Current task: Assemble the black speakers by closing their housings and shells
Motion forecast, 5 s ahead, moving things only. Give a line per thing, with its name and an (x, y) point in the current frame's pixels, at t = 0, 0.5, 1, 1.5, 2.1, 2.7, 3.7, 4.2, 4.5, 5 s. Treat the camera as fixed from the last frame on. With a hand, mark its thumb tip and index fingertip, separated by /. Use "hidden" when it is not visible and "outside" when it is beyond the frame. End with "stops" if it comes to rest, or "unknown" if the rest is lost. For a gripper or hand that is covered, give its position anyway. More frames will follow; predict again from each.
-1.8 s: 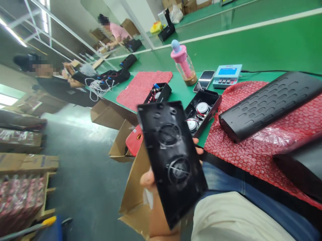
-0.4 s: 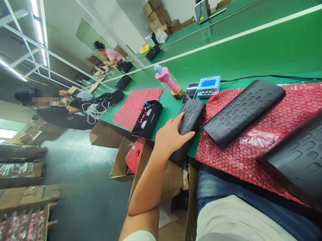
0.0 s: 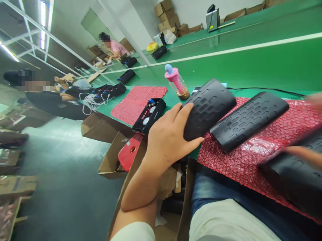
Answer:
black textured speaker cover shell: (202, 112) (167, 125) (176, 112) (182, 131) (183, 135) (179, 134) (177, 135) (171, 130) (172, 104) (185, 131)
black speaker housing with drivers: (193, 137) (193, 137) (187, 132) (189, 144) (191, 143) (188, 142) (181, 144) (169, 140) (169, 140) (173, 149)
left hand: (200, 138)/(192, 106) (171, 137)/(156, 122) (187, 151)/(184, 145) (185, 150)/(180, 146) (190, 163)/(155, 148) (187, 162)/(154, 147) (180, 163)/(153, 146) (201, 173)/(202, 165) (193, 164)/(191, 153) (190, 155)/(170, 145)

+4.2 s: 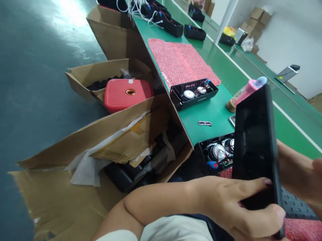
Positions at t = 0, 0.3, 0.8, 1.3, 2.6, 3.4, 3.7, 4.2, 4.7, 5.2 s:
black textured speaker cover shell: (256, 157) (291, 142) (231, 151) (224, 153) (222, 152) (237, 143) (229, 136) (225, 127) stops
black speaker housing with drivers: (224, 153) (224, 153) (216, 161) (219, 162) (224, 164) (236, 153) (227, 146) (225, 138) stops
closed black textured speaker: (297, 206) (297, 206) (297, 206) (297, 206) (297, 206) (289, 193) (286, 186) (284, 177) (280, 173) (280, 173)
left hand: (262, 237)/(274, 231) (254, 214)/(274, 210) (220, 178)/(210, 151) (218, 186)/(198, 142) (212, 171)/(214, 145) (231, 157)/(228, 131) (227, 146)/(221, 124) (223, 138)/(218, 123) (224, 138)/(217, 123) (227, 139)/(215, 122)

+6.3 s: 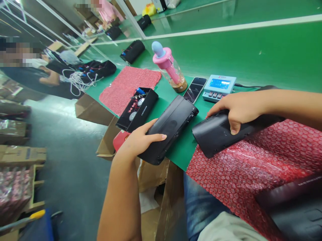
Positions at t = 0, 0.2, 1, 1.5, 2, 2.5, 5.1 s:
black textured speaker cover shell: (164, 123) (164, 122) (176, 126) (170, 137) stops
black speaker housing with drivers: (169, 130) (169, 129) (182, 137) (183, 155) stops
closed black textured speaker: (234, 123) (235, 123) (234, 127) (247, 131) (242, 129) (241, 130) (240, 142)
closed black textured speaker: (294, 209) (294, 209) (294, 209) (294, 209) (298, 194) (301, 183) (280, 165)
left hand: (166, 134)/(163, 122) (167, 134)/(162, 121) (179, 143)/(162, 121) (247, 156)/(244, 113) (241, 142)/(231, 115) (243, 147)/(233, 114) unknown
right hand: (231, 129)/(208, 118) (232, 129)/(208, 118) (235, 136)/(209, 120) (252, 158)/(228, 134) unknown

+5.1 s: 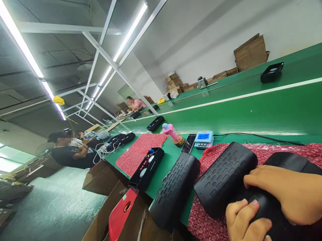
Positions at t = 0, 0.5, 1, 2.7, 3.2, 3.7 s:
black textured speaker cover shell: (172, 187) (172, 187) (172, 187) (172, 187) (179, 181) (159, 166)
black speaker housing with drivers: (180, 196) (180, 196) (180, 196) (180, 196) (186, 189) (166, 169)
closed black textured speaker: (274, 197) (275, 198) (276, 199) (275, 203) (284, 212) (295, 224)
right hand: (270, 211)/(250, 198) (273, 212)/(253, 200) (283, 209)/(253, 198) unknown

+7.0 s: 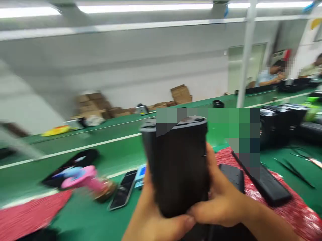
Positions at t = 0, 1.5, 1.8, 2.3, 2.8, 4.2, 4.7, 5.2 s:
black textured speaker cover shell: (153, 177) (162, 188) (163, 189) (161, 189) (162, 188) (133, 168) (136, 177) (165, 181)
black speaker housing with drivers: (179, 177) (186, 182) (186, 183) (185, 184) (186, 183) (158, 159) (161, 163) (187, 169)
left hand: (192, 223)/(162, 155) (199, 220)/(163, 149) (199, 219)/(165, 147) (200, 221)/(167, 148) (200, 221)/(167, 147) (168, 185)/(138, 143) (166, 193)/(126, 149) (193, 218)/(152, 148)
right hand: (184, 219)/(194, 138) (191, 208)/(199, 140) stops

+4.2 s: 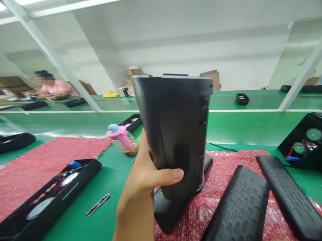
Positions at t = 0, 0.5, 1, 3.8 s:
black textured speaker cover shell: (153, 137) (155, 147) (182, 163) (316, 95)
black speaker housing with drivers: (179, 137) (181, 142) (211, 161) (318, 107)
left hand: (185, 169)/(162, 114) (181, 177)/(150, 117) (209, 224)/(175, 124) unknown

